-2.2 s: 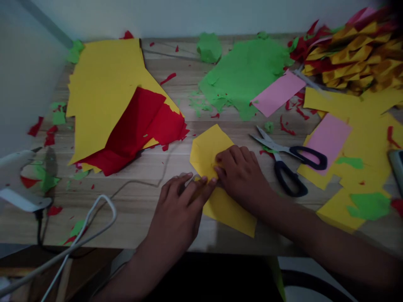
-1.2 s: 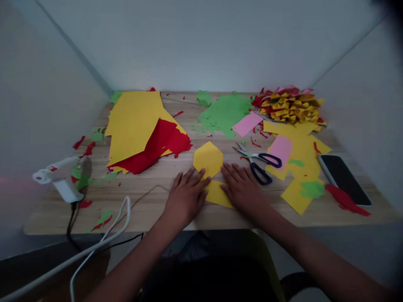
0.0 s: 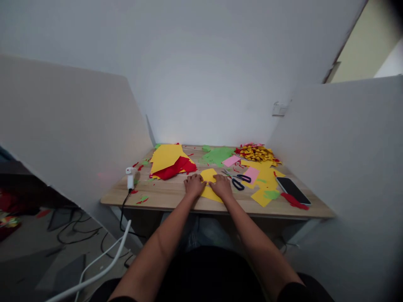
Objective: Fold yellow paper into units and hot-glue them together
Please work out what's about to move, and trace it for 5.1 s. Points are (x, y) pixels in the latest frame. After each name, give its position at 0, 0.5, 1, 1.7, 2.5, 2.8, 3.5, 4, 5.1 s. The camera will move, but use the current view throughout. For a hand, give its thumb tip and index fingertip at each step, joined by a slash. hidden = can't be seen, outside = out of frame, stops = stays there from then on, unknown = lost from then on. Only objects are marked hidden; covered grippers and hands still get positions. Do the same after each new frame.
folded yellow paper piece: (208, 175) (205, 170) (208, 167) (213, 169) (211, 173) (212, 172) (213, 172) (208, 162) (217, 171)
left hand: (206, 182)/(202, 180) (201, 173)/(199, 172) (204, 173)/(205, 173) (213, 178)/(214, 178) (205, 175)/(203, 173) (209, 178)/(207, 170) (207, 174)/(205, 170) (206, 168)/(204, 166) (206, 174)/(207, 175)
right hand: (209, 182)/(213, 176) (211, 177)/(213, 174) (205, 174)/(205, 173) (209, 174)/(208, 174) (216, 172)/(215, 173) unknown

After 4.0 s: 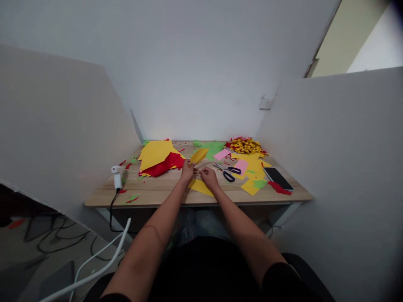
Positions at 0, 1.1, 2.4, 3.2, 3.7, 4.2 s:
folded yellow paper piece: (199, 157) (208, 165) (219, 168) (216, 169) (214, 164) (212, 166)
left hand: (197, 163)/(196, 161) (197, 169)/(198, 169) (206, 173)/(206, 173) (203, 173)/(204, 173) (209, 176)/(209, 178) (208, 176)/(209, 178)
right hand: (199, 169)/(200, 168) (201, 168)/(200, 168) (210, 165)/(208, 165) (208, 166)/(206, 167) (206, 168)/(204, 170) (205, 168)/(204, 170)

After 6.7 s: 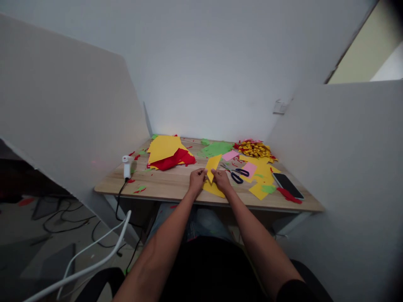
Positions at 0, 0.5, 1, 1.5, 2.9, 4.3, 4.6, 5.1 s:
folded yellow paper piece: (213, 166) (217, 173) (207, 161) (204, 164) (211, 163) (209, 173) (210, 174) (205, 173)
left hand: (207, 169)/(208, 171) (213, 175)/(212, 176) (205, 167)/(206, 168) (207, 168)/(207, 168) (208, 167)/(208, 167) (205, 167)/(206, 166) (206, 167)/(208, 168) (202, 165)/(203, 166)
right hand: (210, 170)/(209, 172) (220, 165)/(219, 165) (205, 173)/(207, 173) (205, 174)/(206, 168) (209, 171)/(210, 174) (214, 167)/(213, 170) (214, 167)/(214, 167) (205, 174)/(206, 175)

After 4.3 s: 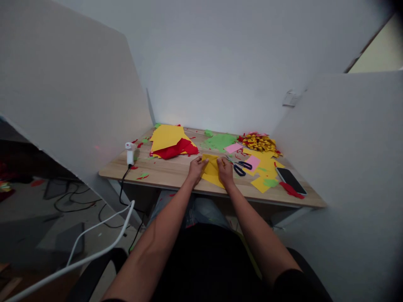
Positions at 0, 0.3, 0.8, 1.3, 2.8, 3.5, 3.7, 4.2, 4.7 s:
left hand: (207, 157)/(208, 157) (208, 158)/(210, 158) (204, 155)/(205, 157) (207, 158)/(208, 160) (203, 157)/(204, 158) (193, 154)/(195, 157) (193, 154)/(196, 157) (204, 157)/(205, 159) (206, 158)/(207, 161)
right hand: (217, 158)/(216, 161) (216, 158)/(216, 158) (207, 165)/(208, 166) (208, 164)/(208, 164) (207, 166)/(207, 166) (221, 158)/(221, 159) (220, 157)/(219, 158) (220, 158)/(219, 158) (213, 162)/(214, 161)

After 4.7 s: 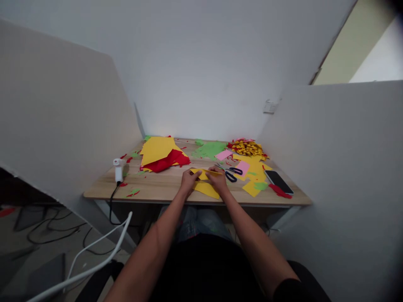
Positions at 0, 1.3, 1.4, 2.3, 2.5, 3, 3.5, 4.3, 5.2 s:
folded yellow paper piece: (203, 174) (196, 176) (197, 176) (204, 164) (201, 162) (196, 180) (197, 176) (198, 170) (193, 175)
left hand: (198, 168)/(199, 170) (195, 167)/(198, 169) (195, 166)/(198, 168) (199, 168)/(197, 165) (198, 160)/(194, 158) (195, 171)/(196, 171) (195, 168)/(197, 167) (196, 167)/(197, 167) (189, 165)/(190, 167)
right hand: (205, 172)/(206, 171) (204, 179)/(194, 178) (203, 178)/(196, 175) (204, 164)/(208, 158) (201, 160)/(205, 161) (205, 182)/(196, 181) (201, 181)/(197, 181) (200, 169)/(203, 172) (198, 180)/(193, 179)

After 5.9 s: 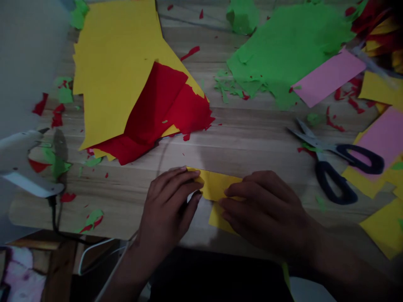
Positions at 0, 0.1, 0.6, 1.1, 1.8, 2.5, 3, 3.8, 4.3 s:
folded yellow paper piece: (219, 185) (218, 182) (215, 180) (214, 179) (215, 180) (220, 181) (220, 180) (219, 176) (229, 177)
left hand: (195, 195)/(205, 187) (197, 193)/(203, 181) (205, 187)/(207, 185) (200, 191)/(205, 178) (201, 187)/(203, 188) (204, 177)/(200, 181) (205, 177)/(201, 181) (232, 212)/(227, 183) (226, 205)/(230, 181)
right hand: (228, 210)/(225, 209) (222, 213)/(218, 203) (220, 190)/(217, 187) (224, 190)/(209, 185) (220, 190)/(217, 185) (227, 171)/(235, 178) (226, 167)/(233, 177) (227, 168)/(233, 179) (251, 160)/(257, 169)

